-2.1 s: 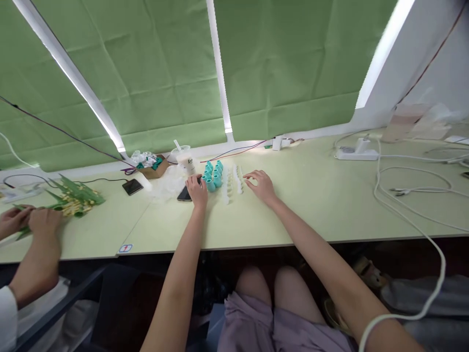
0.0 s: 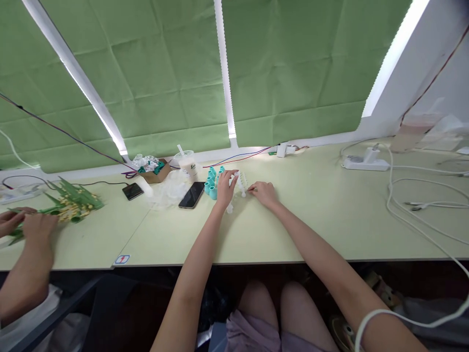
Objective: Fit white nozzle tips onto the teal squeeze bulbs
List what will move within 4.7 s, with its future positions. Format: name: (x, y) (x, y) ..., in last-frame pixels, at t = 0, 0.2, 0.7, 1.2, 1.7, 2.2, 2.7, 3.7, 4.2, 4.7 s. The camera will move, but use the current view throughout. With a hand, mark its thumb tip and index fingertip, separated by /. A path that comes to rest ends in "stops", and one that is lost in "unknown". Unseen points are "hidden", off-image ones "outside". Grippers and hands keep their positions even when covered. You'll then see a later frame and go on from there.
teal squeeze bulb: hidden hidden hidden hidden hidden hidden hidden (213, 192) (203, 176) (249, 191)
white plastic connector: (235, 177) (237, 179) (243, 183) (244, 183) (246, 183) (247, 182) (245, 180) (255, 173) (251, 175) (259, 170)
left hand: (236, 176)/(239, 172) (239, 179)/(240, 175) (245, 182)/(246, 179) (245, 182)/(246, 180) (246, 182)/(247, 182) (245, 182)/(248, 181) (245, 180)/(246, 178) (216, 188)/(211, 187) (207, 171)/(202, 169) (253, 189)/(250, 184)
right hand: (251, 191)/(248, 193) (250, 185)/(248, 186) (247, 179)/(248, 180) (247, 180)/(247, 180) (250, 183)/(250, 181) (250, 182)/(249, 181) (251, 178)/(247, 174) (257, 175)/(255, 172) (254, 176)/(252, 174) (261, 172)/(260, 168)

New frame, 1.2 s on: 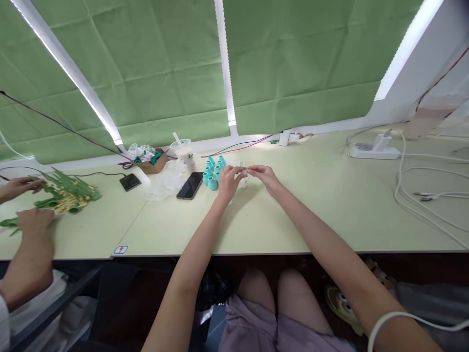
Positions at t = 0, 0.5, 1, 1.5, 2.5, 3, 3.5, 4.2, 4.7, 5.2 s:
teal squeeze bulb: hidden hidden hidden hidden (212, 183) (200, 166) (249, 181) (253, 196) stops
white plastic connector: (244, 173) (246, 173) (247, 172) (245, 170) (256, 162) (251, 165) (260, 159) (267, 158) (266, 159) hidden
white nozzle tip: (229, 200) (229, 200) (229, 200) (229, 200) (229, 200) (229, 200) (229, 200) (229, 200) (233, 195) (227, 169)
left hand: (245, 172)/(245, 170) (246, 171)/(247, 172) (244, 172)/(248, 171) (244, 170)/(245, 168) (215, 179)/(209, 177) (203, 161)/(199, 159) (253, 180)/(250, 174) (232, 202)/(232, 186) (236, 195)/(235, 191) (227, 169)/(228, 164)
right hand: (247, 170)/(247, 170) (250, 173)/(249, 171) (249, 172)/(249, 170) (250, 167)/(247, 163) (257, 164)/(255, 161) (254, 166)/(252, 164) (262, 161)/(261, 157) (267, 159)/(266, 155) (267, 161)/(265, 159) (254, 174)/(251, 172)

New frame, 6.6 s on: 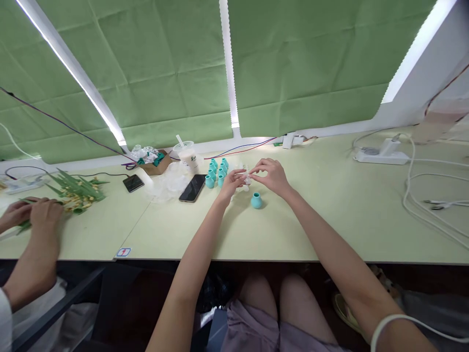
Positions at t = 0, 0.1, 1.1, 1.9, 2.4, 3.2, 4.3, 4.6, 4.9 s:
white nozzle tip: (246, 178) (247, 177) (248, 178) (249, 175) (248, 176) (248, 175) (247, 174) (239, 172) (243, 176)
left hand: (248, 176)/(247, 172) (248, 176)/(247, 172) (248, 175)/(249, 172) (251, 175)/(251, 168) (250, 174)/(244, 174) (251, 174)/(250, 170) (251, 176)/(247, 168) (237, 167)/(240, 167) (245, 174)/(242, 172)
right hand: (250, 175)/(250, 175) (250, 176)/(250, 175) (248, 176)/(249, 176) (250, 174)/(248, 165) (249, 178)/(246, 170) (250, 176)/(246, 168) (251, 170)/(249, 159) (270, 186)/(269, 177) (263, 179)/(263, 178)

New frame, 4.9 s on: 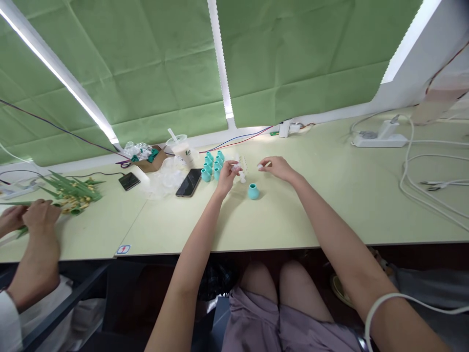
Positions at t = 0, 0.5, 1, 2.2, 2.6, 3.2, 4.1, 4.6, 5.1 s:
teal squeeze bulb: (254, 192) (254, 192) (254, 192) (254, 192) (249, 178) (239, 173) (243, 176) stops
white plastic connector: (260, 167) (250, 169) (251, 170) (263, 153) (258, 161) (250, 165) (252, 172) stops
white nozzle tip: (238, 168) (242, 171) (244, 170) (267, 151) (264, 158) (256, 164) (256, 170) stops
left hand: (240, 166)/(238, 164) (246, 170)/(242, 169) (245, 172)/(242, 172) (253, 191)/(252, 168) (253, 177)/(246, 177) (247, 172)/(247, 171) (252, 175)/(247, 172) (251, 177)/(249, 171) (252, 177)/(251, 167)
right hand: (259, 170)/(259, 169) (247, 170)/(249, 168) (248, 172)/(248, 171) (261, 154)/(259, 155) (257, 166)/(255, 160) (252, 166)/(251, 163) (254, 174)/(250, 172) stops

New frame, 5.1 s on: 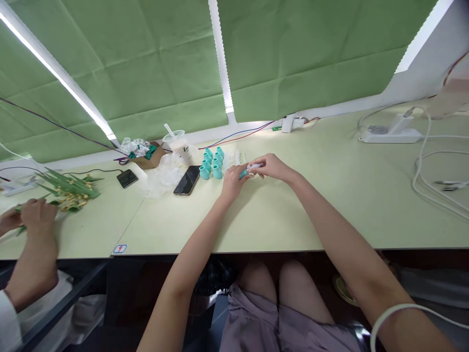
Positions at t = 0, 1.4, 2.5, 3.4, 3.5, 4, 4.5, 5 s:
teal squeeze bulb: (243, 174) (284, 146) (299, 141) stops
white plastic connector: (249, 170) (288, 136) (300, 134) stops
white nozzle tip: (255, 167) (289, 128) (302, 128) stops
white plastic connector: hidden (242, 176) (242, 176) (242, 176) (242, 176) (244, 163) (233, 162) (237, 165)
left hand: (252, 174)/(251, 164) (204, 161)/(208, 160) (207, 162)/(212, 162) (207, 162)/(213, 162) (207, 162)/(213, 162) (241, 167)/(241, 158) (236, 162)/(235, 158) (242, 166)/(240, 162)
right hand: (250, 171)/(248, 170) (278, 147)/(281, 145) (295, 144)/(297, 140) (242, 171)/(241, 168) (239, 175)/(239, 172) (246, 161)/(247, 161) (251, 168)/(247, 165) (247, 159)/(247, 160)

